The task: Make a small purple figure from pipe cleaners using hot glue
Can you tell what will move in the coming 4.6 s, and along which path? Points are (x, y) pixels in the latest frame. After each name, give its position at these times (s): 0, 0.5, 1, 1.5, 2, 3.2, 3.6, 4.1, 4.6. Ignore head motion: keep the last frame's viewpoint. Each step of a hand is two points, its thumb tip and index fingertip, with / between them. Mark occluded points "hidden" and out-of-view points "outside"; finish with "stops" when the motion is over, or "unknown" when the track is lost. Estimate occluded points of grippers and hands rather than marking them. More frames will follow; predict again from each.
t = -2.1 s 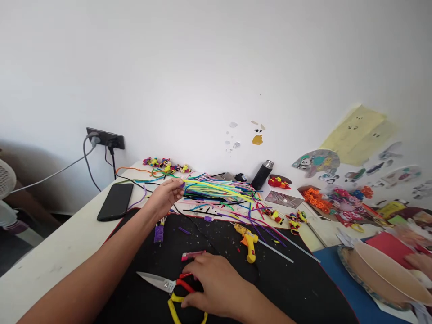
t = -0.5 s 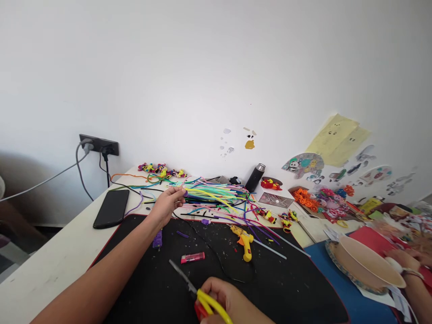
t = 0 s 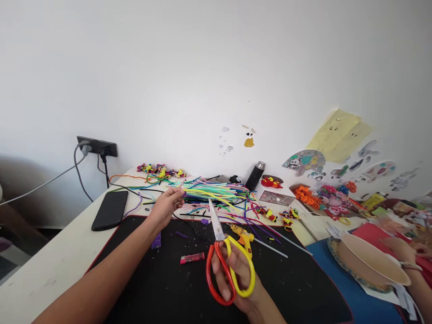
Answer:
scissors with red and yellow handles: (223, 249) (205, 248) (211, 244) (209, 236) (207, 230) stops
yellow pipe cleaner: (216, 195) (218, 195) (224, 195) (228, 197) (233, 204) (241, 215) (240, 215) (237, 218) (237, 218)
small purple and yellow pipe cleaner piece: (184, 193) (186, 195) (189, 196) (191, 198) (195, 202) (200, 208) stops
left hand: (187, 191)/(181, 193) (190, 192)/(184, 194) (192, 193)/(186, 194) (194, 194)/(189, 196) (198, 199)/(193, 201) (205, 203)/(200, 207) stops
right hand: (226, 255)/(216, 251) (205, 258)/(206, 248) (223, 244)/(201, 233) (202, 246)/(206, 225) (205, 240)/(206, 219) (209, 237)/(207, 219) (208, 238)/(206, 220) stops

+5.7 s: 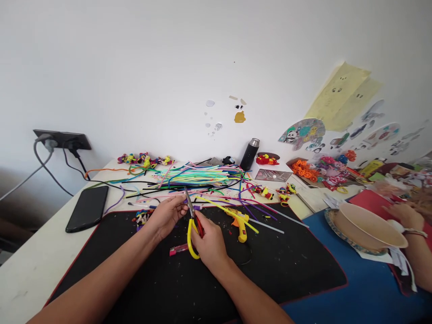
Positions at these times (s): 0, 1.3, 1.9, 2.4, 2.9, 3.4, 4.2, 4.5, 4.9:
scissors with red and yellow handles: (193, 221) (165, 272) stops
small purple and yellow pipe cleaner piece: (185, 202) (176, 187) (192, 198) (194, 198) stops
left hand: (189, 196)/(188, 198) (182, 186)/(177, 191) (198, 198)/(193, 201) stops
right hand: (192, 229)/(192, 210) (168, 244)/(166, 241) (196, 198)/(192, 198) (196, 200)/(193, 201) (195, 199)/(194, 201) (197, 198)/(195, 201) stops

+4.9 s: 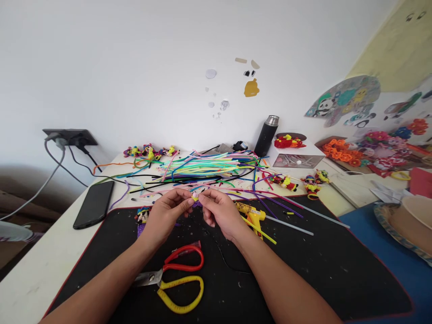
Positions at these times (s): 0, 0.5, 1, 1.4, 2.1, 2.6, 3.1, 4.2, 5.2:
left hand: (198, 199)/(193, 197) (191, 194)/(191, 193) (194, 201)/(193, 199) (194, 198)/(194, 198) (189, 192)/(189, 196) (191, 196)/(191, 197) (190, 195)/(189, 193) stops

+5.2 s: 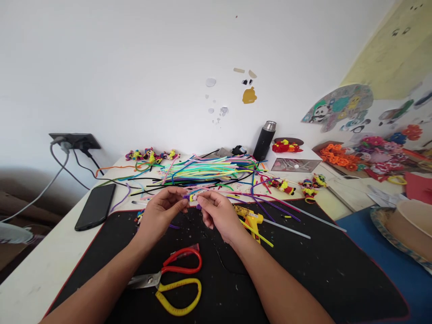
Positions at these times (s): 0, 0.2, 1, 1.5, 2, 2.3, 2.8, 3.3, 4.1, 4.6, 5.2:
left hand: (191, 200)/(186, 194) (191, 200)/(187, 194) (193, 204)/(190, 197) (195, 202)/(193, 200) (195, 202)/(191, 201) (193, 202)/(193, 201) (194, 201)/(192, 202) stops
right hand: (197, 197)/(197, 200) (194, 199)/(195, 200) (193, 201)/(194, 202) (193, 203)/(194, 204) (194, 203)/(193, 204) (194, 204)/(192, 205) (193, 204)/(191, 204) (193, 204)/(190, 205) (193, 205)/(191, 206) (195, 200)/(195, 202) (193, 203)/(191, 201)

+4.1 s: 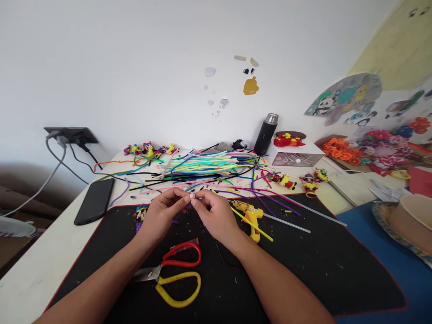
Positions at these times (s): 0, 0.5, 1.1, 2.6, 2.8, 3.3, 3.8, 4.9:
small purple and yellow pipe cleaner piece: (191, 195) (191, 195) (190, 195) (194, 195) (194, 196) (193, 195) (191, 192) (179, 191)
left hand: (192, 196)/(190, 200) (186, 190)/(191, 195) (190, 197)/(188, 197) (190, 199)/(191, 194) (189, 199)/(190, 194) (190, 200)/(191, 193) (185, 196)/(191, 189) (180, 192)/(184, 186)

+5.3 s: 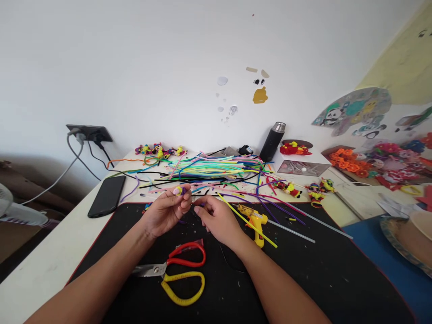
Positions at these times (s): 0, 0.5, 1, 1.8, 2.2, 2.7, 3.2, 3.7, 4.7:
small purple and yellow pipe cleaner piece: (180, 191) (188, 189) (199, 192) (202, 195) (199, 196) (191, 193) (189, 197) (202, 212) (203, 211)
left hand: (185, 198)/(188, 188) (192, 191)/(192, 187) (188, 195)/(195, 192) (198, 199)/(199, 194) (198, 197)/(196, 196) (193, 193)/(192, 193) (190, 197)/(190, 199) (198, 209)/(198, 212) (206, 204)/(208, 204)
right hand: (195, 208)/(193, 206) (196, 207)/(194, 205) (202, 194)/(201, 200) (201, 198)/(201, 197) (198, 203)/(197, 199) (196, 205)/(195, 202) (206, 193)/(204, 195) (210, 189)/(208, 193) (211, 189)/(208, 193)

